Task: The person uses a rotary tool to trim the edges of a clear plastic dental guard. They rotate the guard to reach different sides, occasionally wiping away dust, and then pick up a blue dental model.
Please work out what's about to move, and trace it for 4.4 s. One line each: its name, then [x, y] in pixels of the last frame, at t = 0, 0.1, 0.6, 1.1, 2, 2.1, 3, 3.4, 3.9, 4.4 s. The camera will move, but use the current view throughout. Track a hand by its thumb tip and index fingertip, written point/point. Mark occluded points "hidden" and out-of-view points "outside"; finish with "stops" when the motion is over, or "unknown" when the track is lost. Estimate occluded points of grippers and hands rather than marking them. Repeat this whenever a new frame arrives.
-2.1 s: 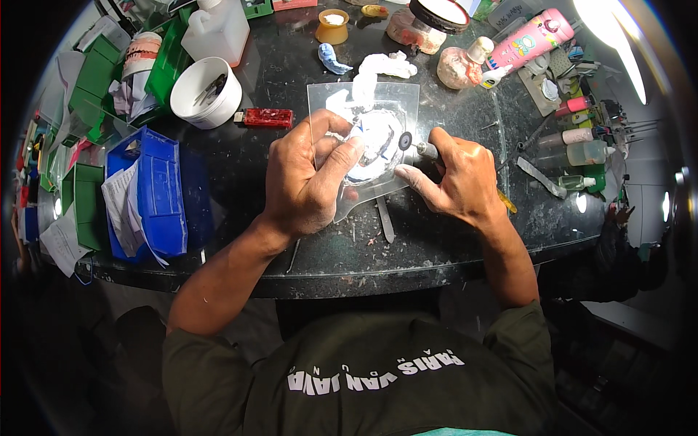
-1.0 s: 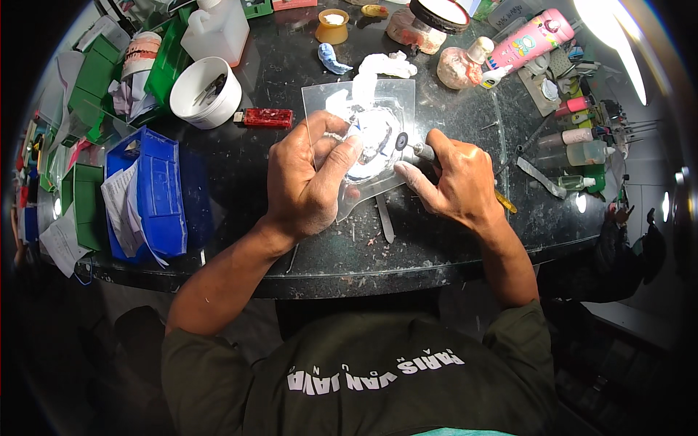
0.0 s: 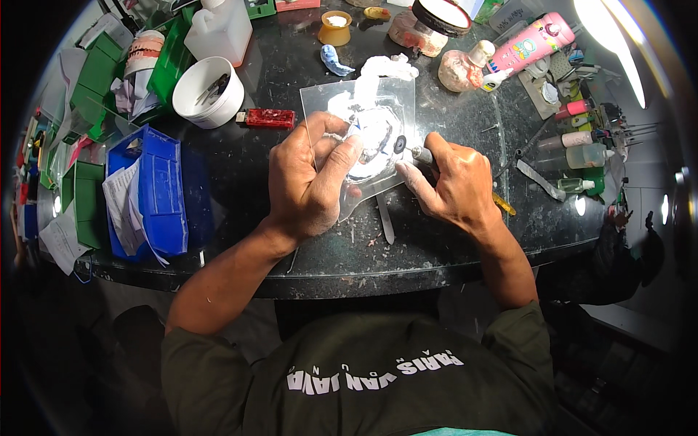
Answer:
clear square plastic sheet: [362, 140] [363, 139] [355, 136] [344, 134] [355, 137] stops
left hand: [352, 138]/[350, 133] [352, 141]/[351, 132] [341, 139]/[342, 126] [333, 141]/[335, 125] [345, 144]/[343, 130] [345, 143]/[343, 130] [345, 145]/[343, 131] [345, 139]/[343, 129] stops

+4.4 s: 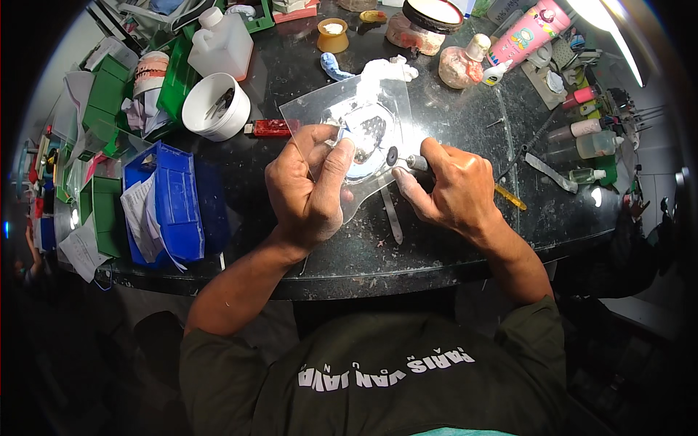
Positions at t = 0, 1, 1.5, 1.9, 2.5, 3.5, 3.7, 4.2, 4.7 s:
blue dental model with clear guard: [368, 142] [376, 135] [364, 112] [319, 99] [328, 124] [332, 138] [329, 140] [336, 145] [342, 142]
clear square plastic sheet: [356, 138] [372, 122] [381, 117] [525, 138] [455, 148] [437, 137] stops
rotary tool with cutting disc: [418, 162] [472, 166] [473, 172] [586, 165] [510, 140] [567, 84] [561, 75] hidden hidden
left hand: [342, 140]/[342, 135] [373, 150]/[369, 131] [355, 164]/[358, 109] [344, 145]/[313, 98] [303, 120]/[337, 126] [305, 127]/[353, 139] [304, 128]/[350, 141] [314, 135]/[346, 154] [318, 130]/[347, 131]
right hand: [397, 174]/[432, 169] [436, 169]/[445, 169] [436, 182]/[444, 178] [548, 169]/[550, 179] [494, 160]/[499, 160] [547, 87]/[551, 93] [547, 83]/[550, 88] [558, 87]/[560, 90] [563, 85]/[565, 90]

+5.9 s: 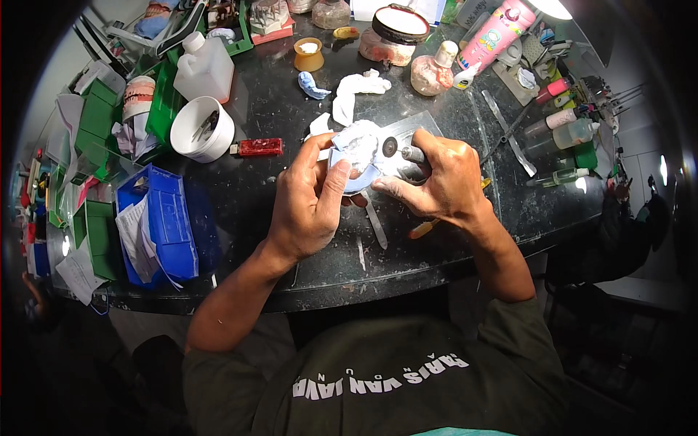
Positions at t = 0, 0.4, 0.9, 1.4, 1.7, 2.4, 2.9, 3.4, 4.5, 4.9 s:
blue dental model with clear guard: [357, 156] [360, 160] [359, 159] [359, 158] [359, 158] [358, 158] [356, 156] [363, 158] [361, 187] [359, 189]
rotary tool with cutting disc: [414, 155] [414, 156] [413, 156] [412, 157] [410, 158] [409, 161] [407, 163] [416, 153] [413, 173] [411, 174]
left hand: [345, 158]/[347, 135] [350, 165]/[348, 128] [354, 165]/[348, 129] [354, 165]/[348, 128] [354, 164]/[348, 127] [355, 165]/[347, 129] [353, 164]/[345, 127] [354, 165]/[348, 126] [338, 161]/[359, 157] [338, 164]/[360, 157]
right hand: [376, 185]/[418, 162] [374, 189]/[421, 166] [375, 187]/[420, 166] [376, 185]/[420, 169] [374, 185]/[420, 170] [375, 187]/[417, 171] [374, 185]/[416, 173] [375, 186]/[423, 164] [386, 203]/[423, 172] [384, 202]/[421, 173]

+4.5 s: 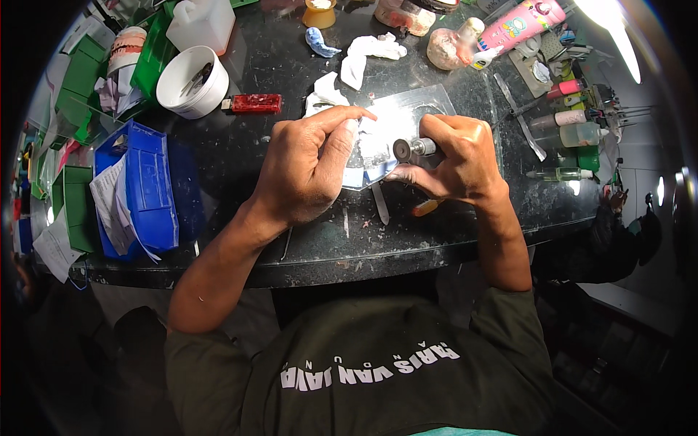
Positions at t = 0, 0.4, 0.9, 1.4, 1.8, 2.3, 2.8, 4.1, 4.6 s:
blue dental model with clear guard: [369, 155] [366, 156] [366, 156] [366, 155] [358, 176] [357, 191] [357, 191] [355, 181] [355, 180]
rotary tool with cutting disc: [424, 146] [421, 147] [420, 147] [423, 145] [421, 163] [407, 171] hidden [407, 174] [406, 175]
left hand: [346, 123]/[368, 121] [346, 126]/[370, 122] [346, 125]/[370, 120] [352, 124]/[365, 115] [356, 119]/[358, 148] [362, 132]/[361, 160] [363, 132]/[361, 160] [353, 123]/[356, 153] [353, 121]/[355, 151]
right hand: [392, 175]/[435, 146] [390, 174]/[433, 147] [388, 171]/[429, 149] [389, 174]/[433, 147] [392, 206]/[434, 157] [382, 216]/[423, 164] unknown

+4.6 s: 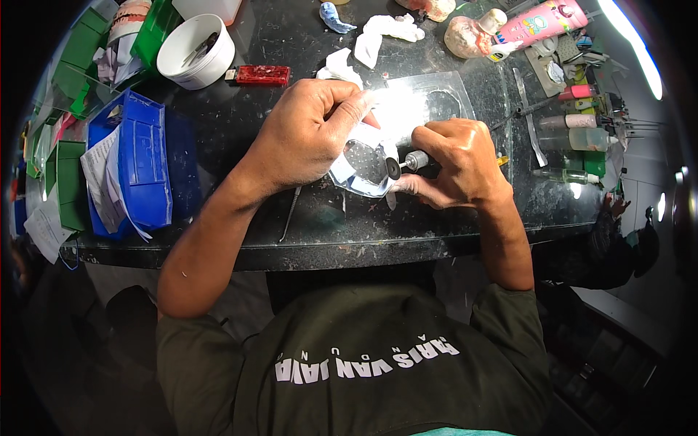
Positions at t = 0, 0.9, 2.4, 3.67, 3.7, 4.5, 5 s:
blue dental model with clear guard: [363, 160] [395, 98] [402, 99] [401, 120] stops
rotary tool with cutting disc: [417, 160] [444, 112] [432, 112] [436, 122] stops
left hand: [366, 99]/[365, 131] [384, 124]/[380, 95] [382, 134]/[368, 117] [380, 116]/[382, 107] stops
right hand: [390, 189]/[429, 154] [401, 127]/[446, 123] [388, 136]/[427, 120] [395, 166]/[448, 130] stops

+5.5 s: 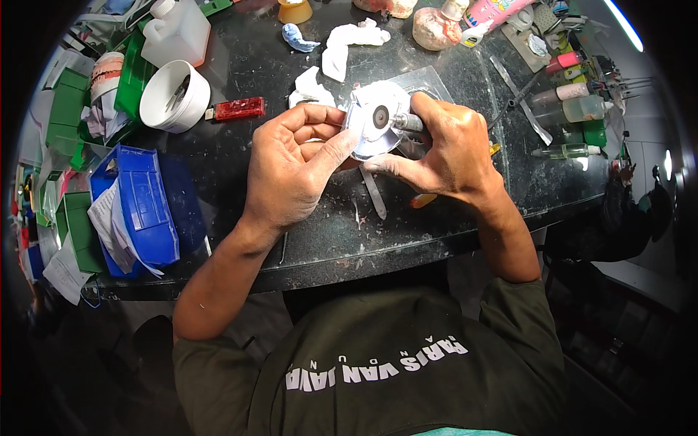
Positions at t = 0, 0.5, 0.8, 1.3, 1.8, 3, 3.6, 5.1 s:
blue dental model with clear guard: [376, 120] [376, 116] [372, 114] [372, 113] [372, 112] [371, 113] [367, 130] [367, 143]
rotary tool with cutting disc: [410, 122] [410, 120] [404, 123] [406, 120] [405, 122] [402, 127] [407, 133] [401, 137]
left hand: [350, 135]/[350, 120] [353, 137]/[349, 121] [348, 134]/[346, 123] [351, 134]/[347, 128] [354, 135]/[349, 130] [353, 134]/[346, 131] [341, 123]/[347, 122] [349, 130]/[353, 132]
right hand: [370, 167]/[417, 128] [371, 162]/[416, 127] [371, 159]/[411, 128] [372, 157]/[412, 127] [371, 158]/[412, 129] [369, 158]/[414, 137] [374, 175]/[418, 132] [374, 187]/[416, 140]

